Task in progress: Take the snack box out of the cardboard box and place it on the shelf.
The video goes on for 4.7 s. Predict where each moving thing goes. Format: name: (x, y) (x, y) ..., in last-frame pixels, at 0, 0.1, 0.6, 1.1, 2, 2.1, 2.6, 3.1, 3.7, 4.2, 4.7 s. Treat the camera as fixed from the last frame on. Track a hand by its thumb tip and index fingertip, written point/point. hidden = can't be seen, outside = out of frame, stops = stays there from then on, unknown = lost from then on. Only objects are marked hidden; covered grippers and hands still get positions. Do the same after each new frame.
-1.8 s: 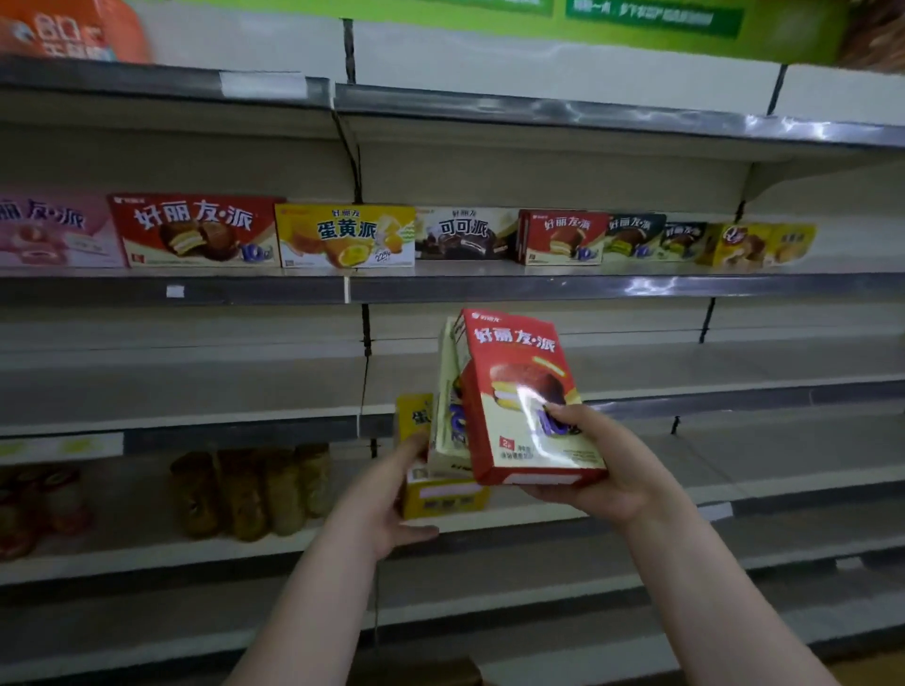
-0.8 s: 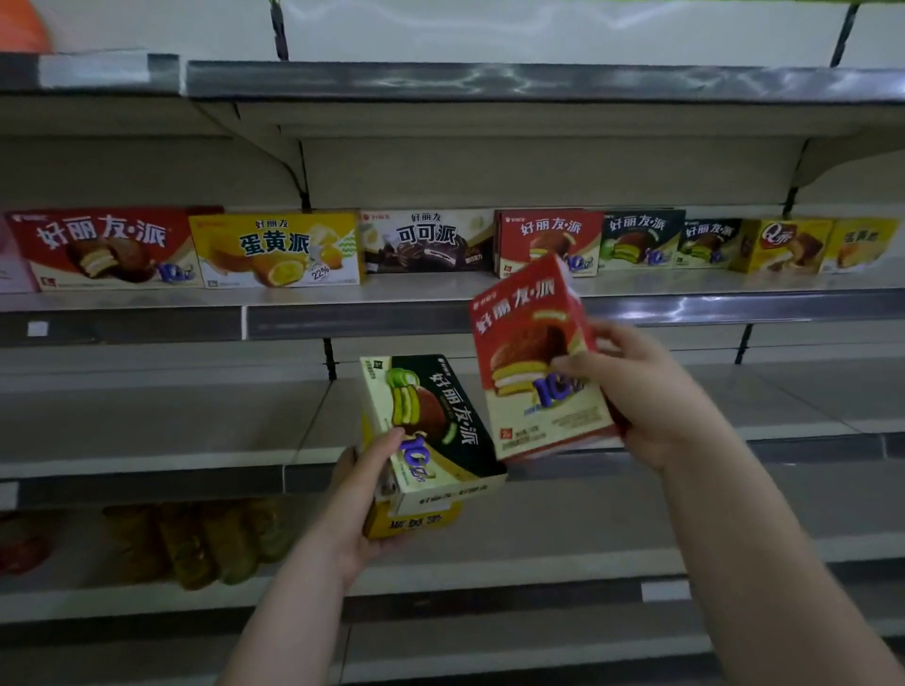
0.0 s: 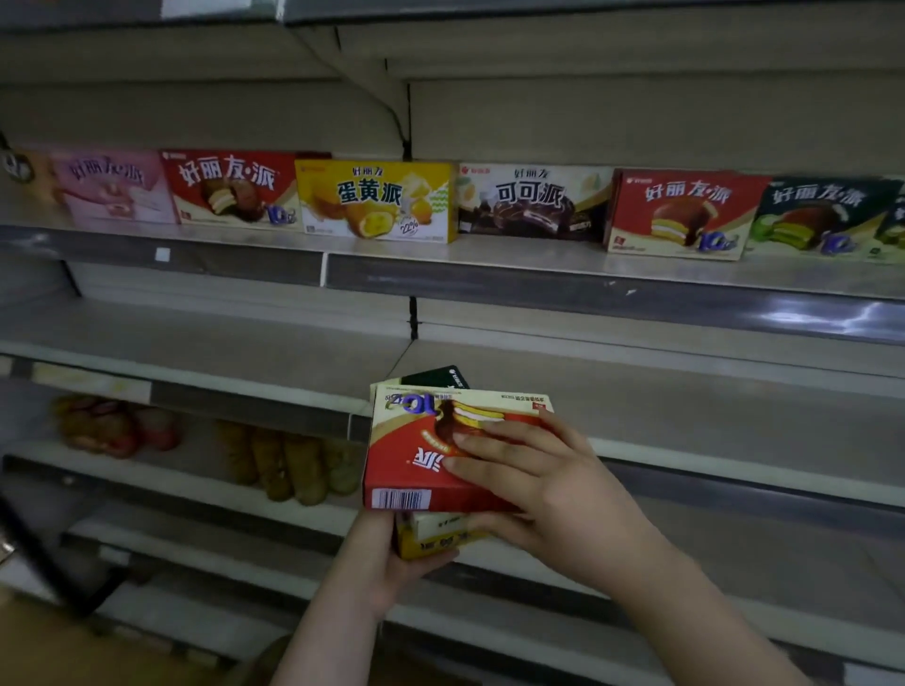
red Choco Pie box: (455, 447) (452, 447) (507, 387) (521, 388) (613, 271) (666, 225) (786, 199) (746, 214) (715, 198) (719, 220) (704, 217)
large green matcha pie box: (424, 382) (418, 383) (419, 440) (481, 454) (481, 337) (510, 233) (569, 176) (552, 177) (582, 185) (560, 201) (571, 230)
small yellow custard pie box: (438, 537) (435, 538) (420, 520) (475, 501) (373, 373) (412, 324) (566, 217) (558, 228) (604, 191) stops
left hand: (417, 468)/(437, 467) (414, 470)/(431, 468) (393, 437)/(428, 458) (450, 411)/(480, 445) (439, 352)/(468, 338) (476, 229)/(491, 255) (555, 148)/(547, 197) (516, 172)/(526, 176) (641, 104)/(640, 97) (602, 239)/(599, 227) (683, 225)/(664, 205)
right hand: (468, 518)/(449, 457) (463, 524)/(447, 457) (522, 392)/(521, 342) (576, 394)/(559, 369) (693, 310)/(652, 320) (732, 261)/(709, 270) (829, 202)/(825, 219) (793, 215)/(789, 221) (762, 202)/(757, 206) (758, 233)/(752, 214) (728, 230)/(738, 212)

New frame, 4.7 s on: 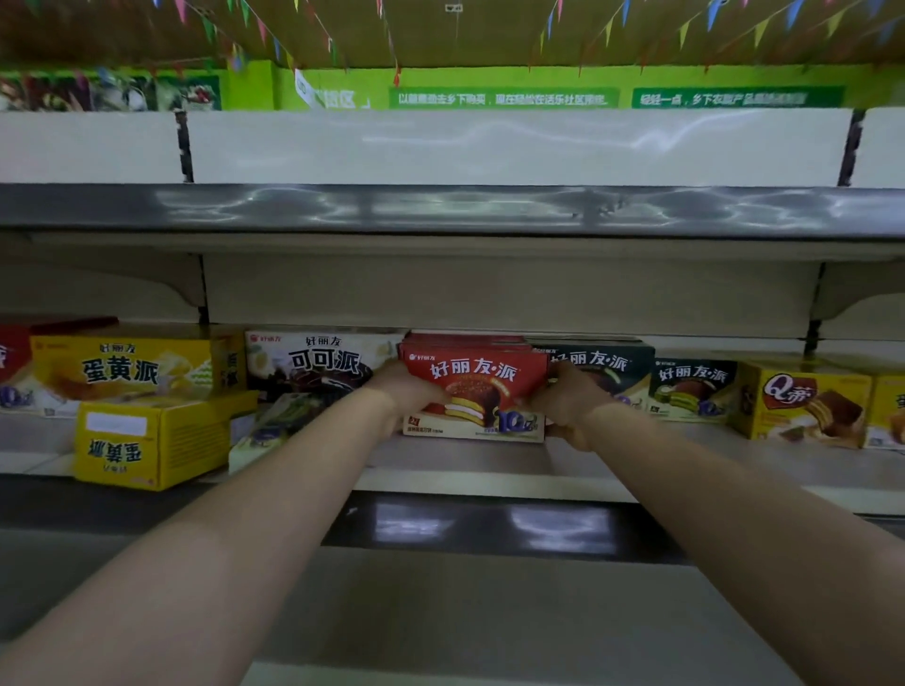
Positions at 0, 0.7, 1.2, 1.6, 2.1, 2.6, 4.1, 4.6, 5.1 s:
large green matcha pie box: (280, 427) (280, 427) (280, 427) (275, 439) (242, 482) outside (622, 404) (593, 391) (591, 390)
left hand: (455, 402)/(440, 379) (447, 379)/(420, 374) (302, 402)/(320, 402) (272, 449)/(291, 434) (218, 502)/(204, 484) outside (563, 412)/(536, 410) (551, 407)/(518, 407) (554, 413)/(524, 415)
right hand: (501, 404)/(517, 381) (516, 363)/(529, 376) (370, 389)/(394, 389) unknown

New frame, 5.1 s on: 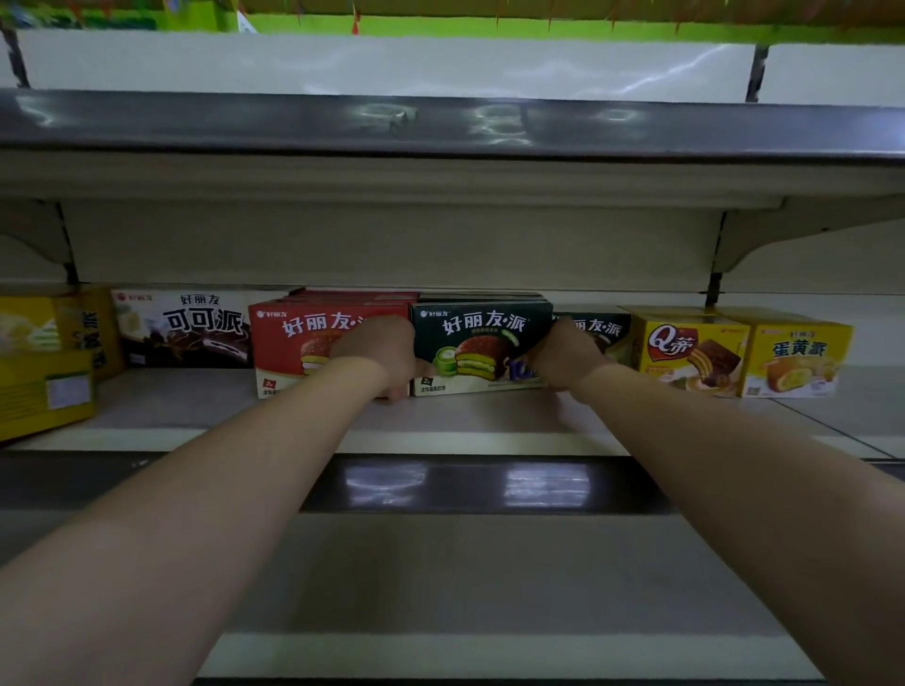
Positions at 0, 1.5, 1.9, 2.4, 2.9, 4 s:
small yellow custard pie box: (42, 396) (42, 396) (42, 396) (25, 391) (110, 361) outside
left hand: (437, 370)/(408, 373) (436, 378)/(440, 387) (267, 319)/(286, 328) outside (31, 410)/outside outside
right hand: (527, 350)/(536, 342) (531, 348)/(546, 342) (483, 320)/(499, 304) (117, 370)/(105, 373) (105, 380)/(102, 384) outside

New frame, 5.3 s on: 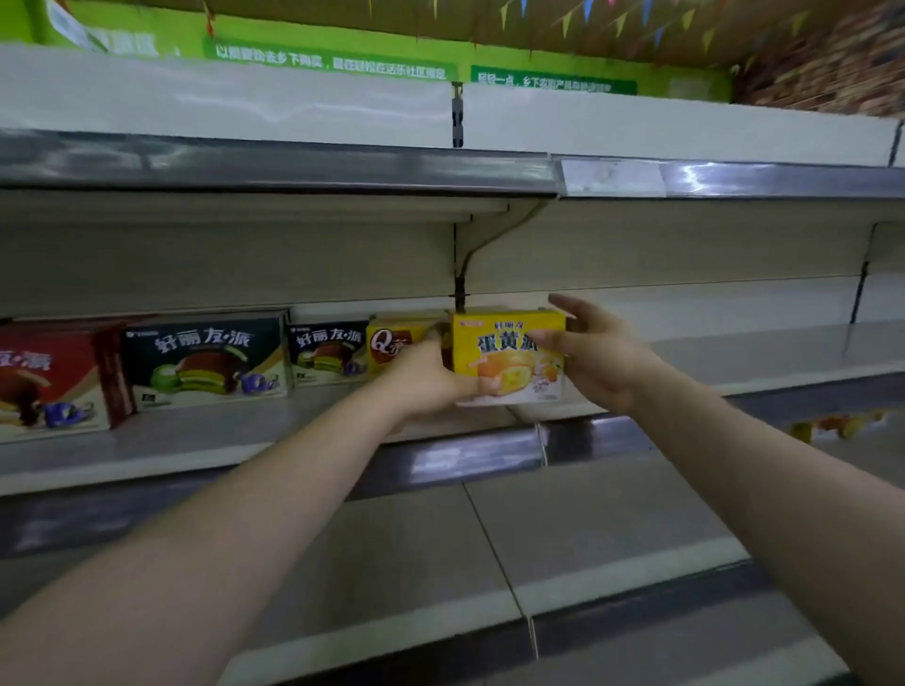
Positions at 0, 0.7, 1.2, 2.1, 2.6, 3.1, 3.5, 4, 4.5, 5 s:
left hand: (501, 389)/(471, 343) (514, 376)/(489, 353) (514, 382)/(483, 365) unknown
right hand: (530, 342)/(542, 304) (522, 309)/(504, 334) (521, 306)/(513, 336) outside unknown

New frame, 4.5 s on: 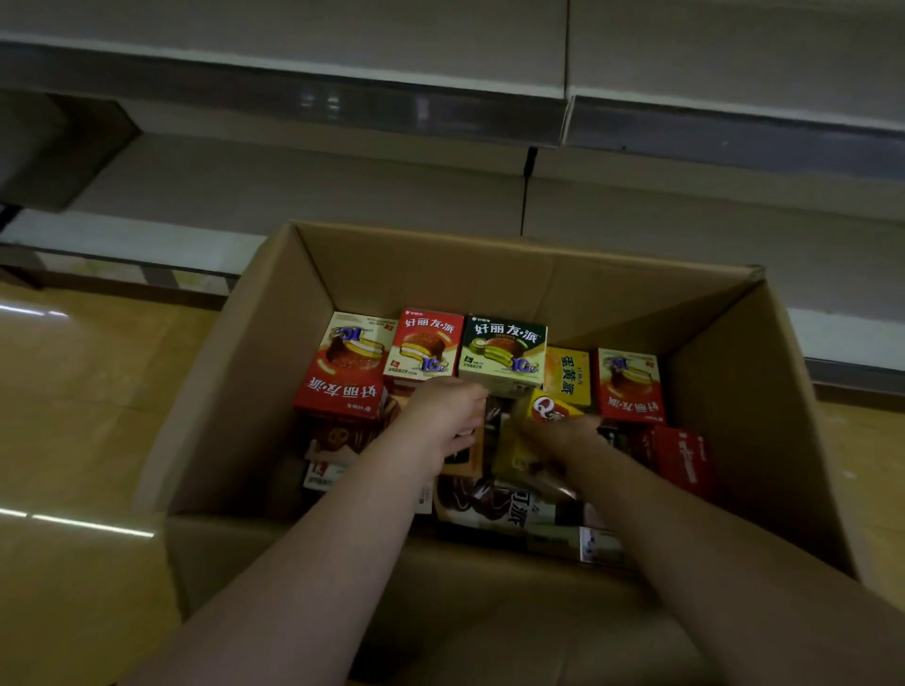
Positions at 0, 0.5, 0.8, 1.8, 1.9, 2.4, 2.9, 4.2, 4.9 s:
yellow Q cake box: (540, 436) (535, 367) (508, 404) (410, 389) (413, 383) (431, 335) hidden hidden hidden
small green matcha pie box: (503, 354) (503, 354) (503, 354) (499, 349) (500, 348) (631, 313) hidden hidden hidden
left hand: (486, 388)/(486, 388) (563, 380)/(531, 358) (522, 426)/(497, 337) (409, 364)/(372, 364) (410, 361)/(375, 366) (413, 304)/(381, 316) unknown
right hand: (513, 408)/(574, 419) (577, 360)/(523, 357) (550, 393)/(529, 376) (501, 341)/(494, 361) (501, 343)/(498, 367) (651, 322)/(629, 347) unknown

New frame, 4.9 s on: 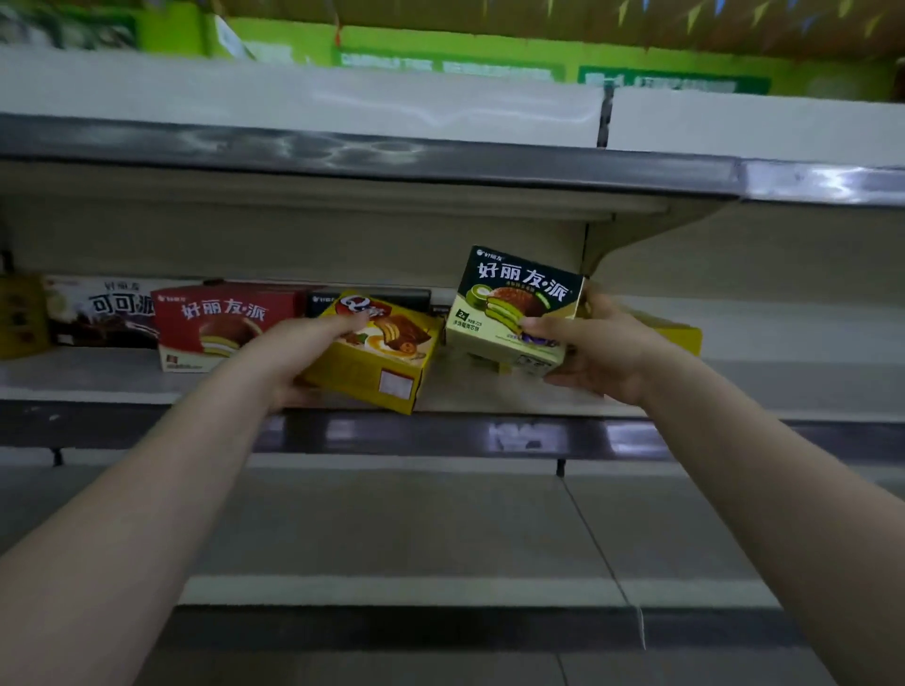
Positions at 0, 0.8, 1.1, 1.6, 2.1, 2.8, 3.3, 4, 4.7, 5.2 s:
yellow Q cake box: (371, 351) (374, 378) (374, 378) (374, 378) (374, 378) (374, 378) (374, 378) (375, 371) (810, 403) (827, 445)
small green matcha pie box: (515, 308) (479, 262) (471, 281) (480, 295) (483, 304) (469, 333) stops
left hand: (374, 318)/(364, 337) (474, 281)/(451, 272) (459, 286)/(440, 270) (470, 295)/(445, 269) (476, 309)/(465, 289) (448, 338)/(443, 292) (452, 313)/(438, 264) (396, 322)/(371, 337) (768, 374)/(720, 339) (820, 434)/(732, 378)
right hand: (514, 330)/(545, 291) (477, 288)/(494, 258) (474, 304)/(488, 253) (490, 317)/(494, 272) (500, 325)/(495, 280) (479, 350)/(486, 298) (475, 356)/(485, 287) (399, 334)/(420, 369) (851, 413)/(794, 359) (854, 455)/(816, 403)

